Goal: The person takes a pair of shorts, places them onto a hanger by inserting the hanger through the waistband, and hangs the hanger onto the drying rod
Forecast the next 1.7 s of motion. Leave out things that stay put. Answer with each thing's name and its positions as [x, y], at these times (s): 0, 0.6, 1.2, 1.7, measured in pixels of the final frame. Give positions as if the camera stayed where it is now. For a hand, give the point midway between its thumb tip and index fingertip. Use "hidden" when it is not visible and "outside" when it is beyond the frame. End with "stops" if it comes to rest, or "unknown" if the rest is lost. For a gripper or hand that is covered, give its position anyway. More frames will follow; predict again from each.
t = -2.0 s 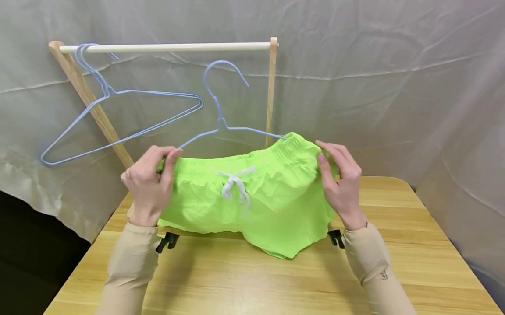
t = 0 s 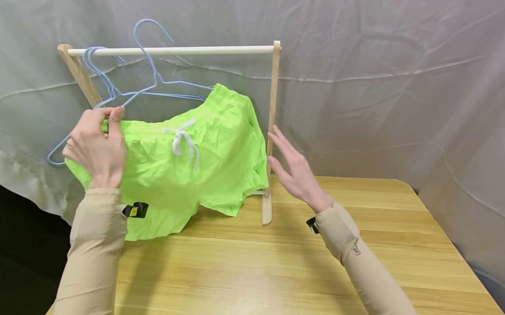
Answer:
right hand: [271, 145] [283, 162] [291, 171] [304, 174]

